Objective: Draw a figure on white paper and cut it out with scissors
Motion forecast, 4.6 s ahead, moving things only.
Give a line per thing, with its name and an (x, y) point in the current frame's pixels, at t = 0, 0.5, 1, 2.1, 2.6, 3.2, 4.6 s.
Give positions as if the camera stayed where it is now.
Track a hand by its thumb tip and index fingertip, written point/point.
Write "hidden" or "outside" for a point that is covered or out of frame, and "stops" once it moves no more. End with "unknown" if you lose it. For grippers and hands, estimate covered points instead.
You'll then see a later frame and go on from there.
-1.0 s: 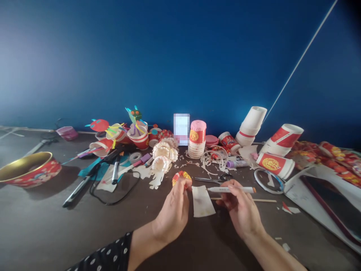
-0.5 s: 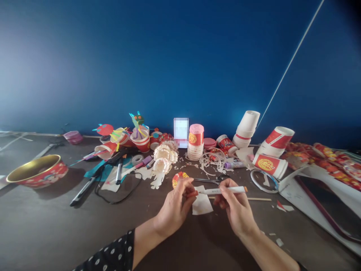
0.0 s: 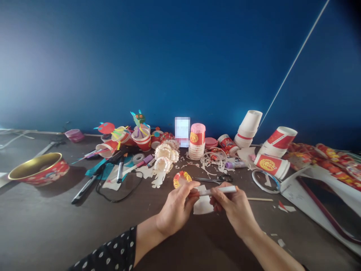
white marker pen: (217, 191) (218, 195) (239, 172) stops
small piece of white paper: (202, 203) (202, 203) (202, 203) (202, 203) (202, 203) (203, 202) (198, 176)
red and yellow paper ring: (182, 180) (182, 180) (182, 180) (182, 180) (179, 178) (178, 179) (172, 184)
left hand: (196, 197)/(199, 186) (197, 204)/(205, 196) (194, 191)/(197, 178) (193, 200)/(202, 186) (194, 198)/(200, 180) (195, 200)/(199, 190) (209, 183)/(207, 190)
right hand: (212, 188)/(214, 196) (212, 190)/(218, 201) (237, 169)/(237, 173) (232, 186)/(224, 179) (230, 186)/(226, 185) (224, 185)/(222, 182) (211, 186)/(212, 189)

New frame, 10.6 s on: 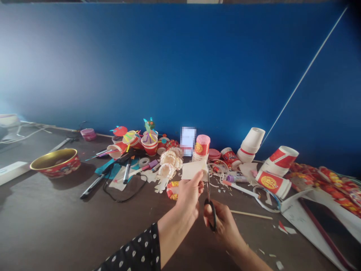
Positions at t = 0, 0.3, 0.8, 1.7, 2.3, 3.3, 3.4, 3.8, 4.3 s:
left hand: (204, 169)/(202, 179) (204, 170)/(203, 182) (205, 172)/(204, 184) (206, 171)/(203, 182) (208, 173)/(204, 188) (206, 173)/(203, 185) (206, 172)/(203, 185) (203, 170)/(200, 178) (204, 173)/(203, 183)

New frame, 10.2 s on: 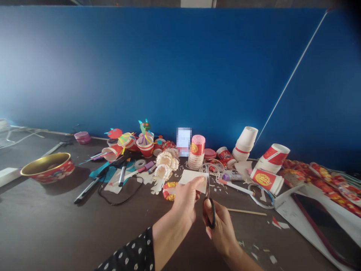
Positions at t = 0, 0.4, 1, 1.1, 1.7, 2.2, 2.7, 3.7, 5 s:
small piece of white paper: (193, 180) (193, 180) (199, 182) (200, 184) (200, 183) (206, 181) (201, 183) (194, 180) (190, 176)
black-handled scissors: (208, 197) (208, 197) (229, 189) (229, 189) (225, 190) (229, 189) (223, 192) (211, 197) (206, 200)
left hand: (203, 176)/(199, 182) (202, 176)/(198, 181) (210, 181)/(207, 179) (211, 183)/(209, 180) (210, 183)/(208, 179) (201, 181)/(197, 185) (199, 177)/(197, 177) (195, 174)/(194, 174) (196, 177)/(195, 173)
right hand: (207, 199)/(206, 219) (204, 199)/(207, 218) (215, 190)/(215, 194) (215, 190)/(217, 193) (209, 195)/(213, 198) (214, 191)/(218, 195) (208, 194)/(212, 197) (203, 201)/(208, 213) (201, 205)/(206, 221)

